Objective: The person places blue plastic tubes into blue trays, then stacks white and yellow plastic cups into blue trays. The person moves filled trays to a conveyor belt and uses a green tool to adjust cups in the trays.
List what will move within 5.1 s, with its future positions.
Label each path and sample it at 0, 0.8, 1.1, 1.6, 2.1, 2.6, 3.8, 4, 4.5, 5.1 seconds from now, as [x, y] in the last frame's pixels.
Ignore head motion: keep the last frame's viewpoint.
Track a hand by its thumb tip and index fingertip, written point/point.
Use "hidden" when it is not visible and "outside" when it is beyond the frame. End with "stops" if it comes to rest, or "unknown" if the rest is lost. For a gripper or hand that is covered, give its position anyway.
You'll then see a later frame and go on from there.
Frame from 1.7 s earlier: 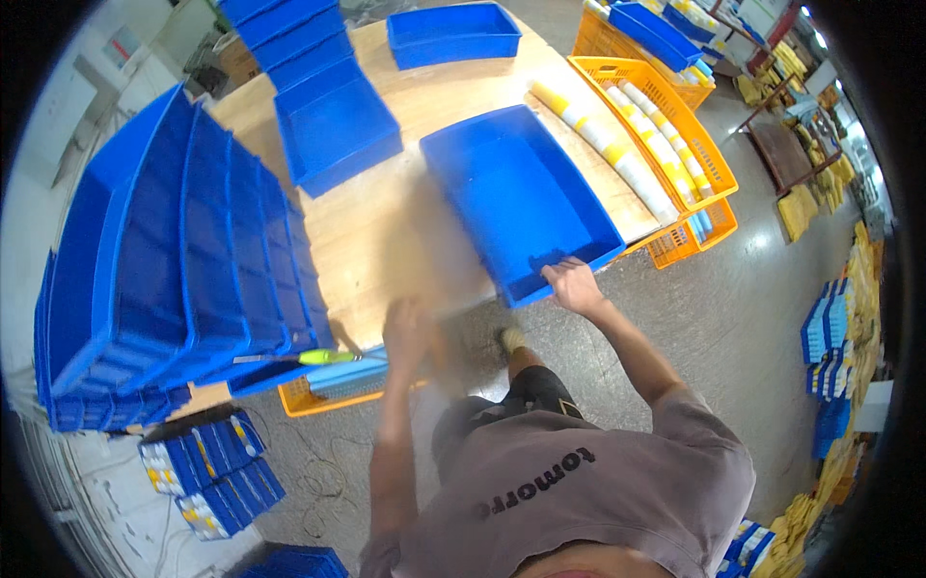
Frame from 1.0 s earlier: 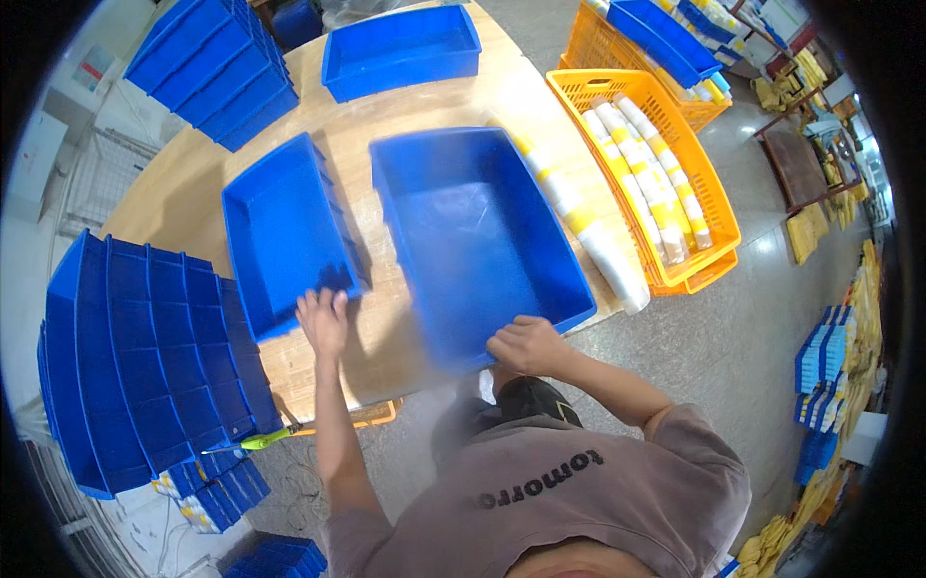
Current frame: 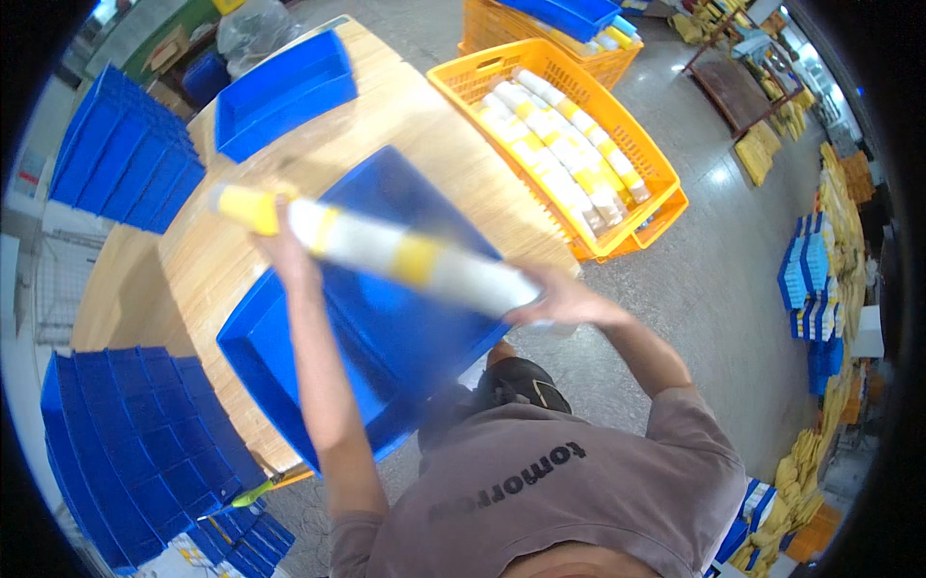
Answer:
stack of white and yellow cups: [383, 253] [420, 362] [405, 377] [394, 386] [385, 403] [410, 388] [394, 438] [399, 440] [383, 413] [404, 433]
yellow plastic cup: hidden hidden [349, 235] [360, 193] stops
yellow plastic cup: hidden hidden hidden [347, 245] [334, 215] stops
white plastic cup: hidden hidden hidden hidden [341, 270] [316, 243] stops
white plastic cup: hidden hidden hidden hidden hidden [382, 242] [407, 192] stops
yellow plastic cup: hidden hidden hidden hidden hidden hidden [368, 256] [368, 256] [360, 249] [351, 238]
left hand: [280, 202]/[272, 203] [352, 256]/[393, 246] [334, 259]/[366, 254] [339, 263]/[367, 272] [330, 284]/[357, 293] [376, 266]/[400, 278] [342, 334]/[378, 337] [354, 333]/[381, 337] [319, 314]/[355, 303] [346, 349]/[396, 337]
right hand: [511, 322]/[498, 270] [388, 196]/[365, 231] [351, 227]/[340, 249] [346, 234]/[342, 259] [344, 265]/[338, 284] [380, 232]/[373, 249] [351, 285]/[346, 303] [365, 282]/[365, 294] [375, 237]/[374, 251] [354, 278]/[348, 297]

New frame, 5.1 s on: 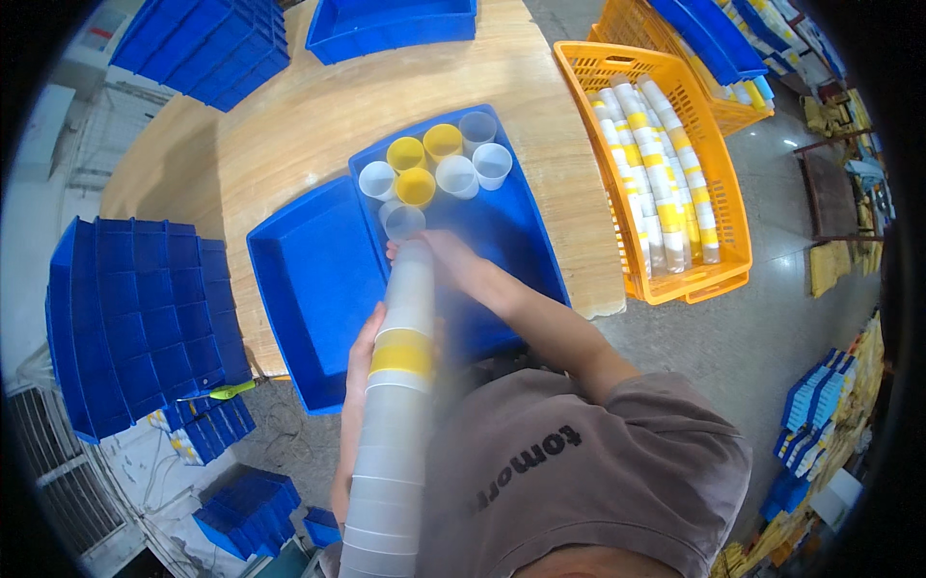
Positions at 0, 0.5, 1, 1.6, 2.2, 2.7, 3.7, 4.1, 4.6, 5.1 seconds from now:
stack of white and yellow cups: [395, 405] [425, 367] [401, 387] [386, 395] [416, 403] [454, 421] [442, 377] [430, 361] [428, 358] [443, 385]
clear plastic cup: [402, 220] [386, 209] stops
clear plastic cup: hidden hidden hidden [407, 270] [401, 252] stops
yellow plastic cup: hidden hidden hidden [404, 304] [518, 229] stops
white plastic cup: hidden hidden hidden hidden [469, 276] [481, 242] stops
left hand: [370, 305]/[424, 308] [433, 287]/[462, 292] [404, 299]/[436, 304] [371, 331]/[414, 336] [406, 353]/[443, 357] [440, 400]/[466, 395] [422, 377]/[447, 373] [389, 400]/[391, 364] [392, 366]/[385, 359] [398, 391]/[408, 367]
right hand: [405, 227]/[392, 241] [461, 218]/[442, 233] [471, 227]/[439, 245] [420, 283]/[411, 290] [484, 262]/[455, 275] [438, 340]/[422, 354] [467, 311]/[449, 329] [462, 344]/[457, 317] [526, 329]/[552, 269] [470, 388]/[454, 349]

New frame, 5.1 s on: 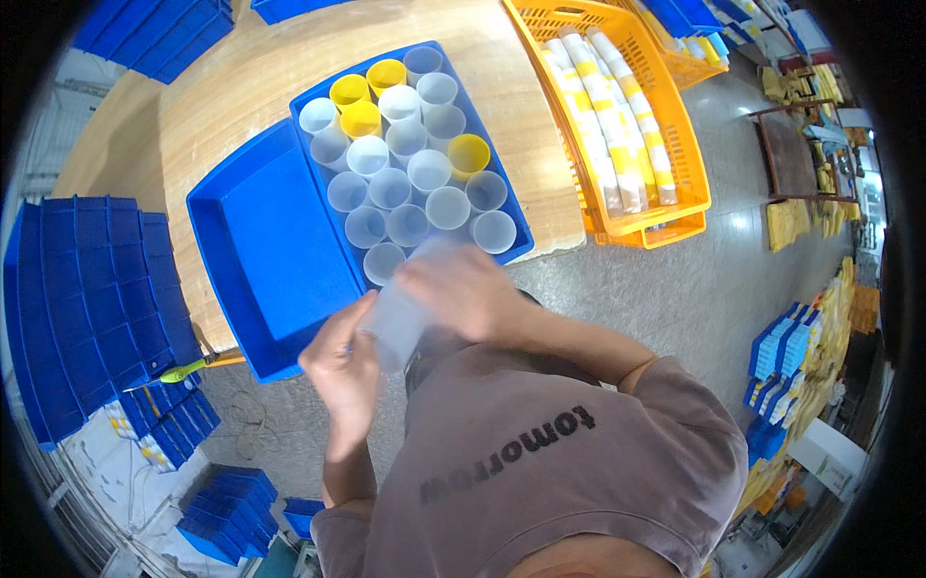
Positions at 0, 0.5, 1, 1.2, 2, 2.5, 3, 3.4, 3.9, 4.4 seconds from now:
stack of white and yellow cups: hidden [615, 108] [605, 103] [616, 94] [427, 507] [381, 551] [347, 530] [254, 455] [186, 374] [152, 364]
white plastic cup: hidden hidden hidden hidden hidden hidden hidden [264, 261] [278, 153] [278, 153]
left hand: [349, 333]/[357, 300] [407, 260]/[416, 238] [457, 255]/[456, 225] [494, 226]/[495, 196] [511, 341]/[486, 316] [382, 415]/[366, 372] [312, 428]/[335, 404] [237, 318]/[283, 306] [208, 252]/[242, 250] [193, 254]/[223, 265]
right hand: [429, 322]/[407, 272] [491, 243]/[489, 209] [603, 185]/[616, 182] [599, 172]/[607, 167] [488, 310]/[475, 286] [383, 364]/[361, 360] [399, 293]/[374, 249] [283, 254]/[279, 278] [246, 193]/[241, 217] [212, 214]/[217, 224]

